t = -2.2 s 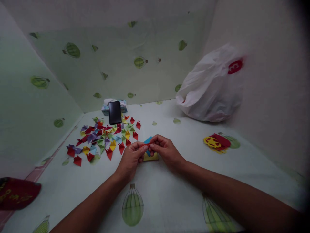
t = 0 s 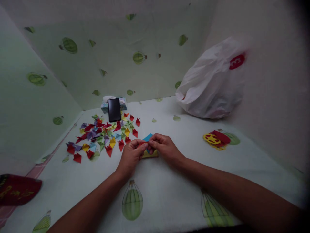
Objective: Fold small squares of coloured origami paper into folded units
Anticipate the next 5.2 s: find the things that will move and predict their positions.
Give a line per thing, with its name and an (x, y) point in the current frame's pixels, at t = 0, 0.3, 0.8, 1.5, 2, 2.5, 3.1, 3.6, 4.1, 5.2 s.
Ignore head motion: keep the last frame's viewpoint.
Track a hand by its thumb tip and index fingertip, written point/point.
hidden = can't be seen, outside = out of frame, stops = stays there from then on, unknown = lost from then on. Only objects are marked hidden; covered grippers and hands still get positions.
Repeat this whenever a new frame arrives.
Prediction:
red origami paper piece: (147, 144) (147, 144) (146, 145) (146, 142) (147, 144) (149, 146) (147, 148) (147, 151) stops
left hand: (149, 143)/(147, 146) (149, 142)/(146, 145) (149, 143)/(146, 148) (143, 139)/(142, 141) (146, 141)/(145, 143) (148, 143)/(147, 147) stops

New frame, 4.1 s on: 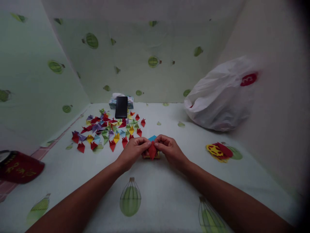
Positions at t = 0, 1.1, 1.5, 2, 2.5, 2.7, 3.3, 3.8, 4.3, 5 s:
left hand: (154, 142)/(152, 149) (154, 143)/(151, 149) (153, 142)/(152, 148) (154, 142)/(152, 148) (154, 143)/(152, 149) (154, 143)/(152, 149) (154, 143)/(153, 148) (154, 142)/(151, 147) (152, 141)/(150, 147) (153, 144)/(151, 140)

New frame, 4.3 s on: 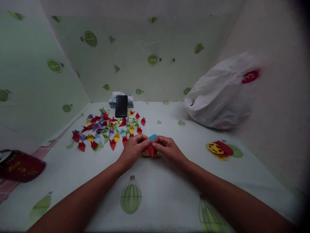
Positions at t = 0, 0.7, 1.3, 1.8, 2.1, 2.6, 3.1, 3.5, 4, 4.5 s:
red origami paper piece: (151, 150) (152, 148) (152, 142) (152, 143) (153, 143) (154, 140) (153, 140) stops
left hand: (153, 139)/(151, 145) (153, 142)/(151, 138) (151, 139)/(151, 142) (152, 140)/(146, 138) (153, 139)/(150, 140) (157, 145)/(151, 141) (157, 146)/(152, 142) (153, 140)/(151, 141) (153, 143)/(151, 142) (150, 139)/(150, 138)

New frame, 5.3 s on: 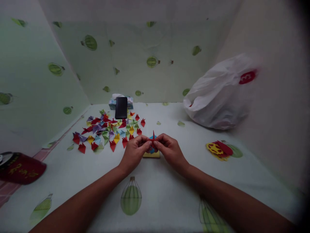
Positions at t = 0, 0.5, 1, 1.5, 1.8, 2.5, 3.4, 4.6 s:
left hand: (153, 142)/(152, 144) (152, 142)/(150, 145) (151, 142)/(152, 145) (152, 141)/(151, 146) (156, 146)/(153, 143) (151, 142)/(151, 143) (147, 137)/(147, 139) (151, 142)/(150, 142)
right hand: (153, 142)/(155, 145) (154, 141)/(154, 147) (153, 143)/(154, 147) (151, 143)/(155, 147) (156, 137)/(159, 142) (154, 140)/(156, 142) (157, 137)/(158, 142) (155, 140)/(156, 143)

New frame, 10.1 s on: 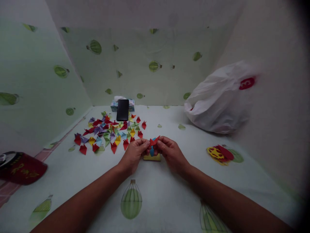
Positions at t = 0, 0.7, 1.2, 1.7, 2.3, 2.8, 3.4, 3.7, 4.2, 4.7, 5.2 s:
left hand: (152, 141)/(150, 146) (153, 144)/(151, 142) (155, 144)/(152, 144) (152, 146)/(153, 148) (153, 148)/(153, 147) (154, 143)/(151, 146) (153, 146)/(152, 148) (154, 146)/(152, 147) (153, 144)/(150, 146) (153, 146)/(150, 148) (155, 145)/(153, 147)
right hand: (157, 140)/(155, 146) (154, 144)/(155, 146) (155, 144)/(155, 146) (154, 146)/(156, 149) (155, 146)/(156, 147) (158, 144)/(156, 144) (156, 145)/(156, 148) (155, 144)/(156, 149) (152, 148)/(154, 149) (156, 149)/(153, 150) (157, 148)/(153, 150)

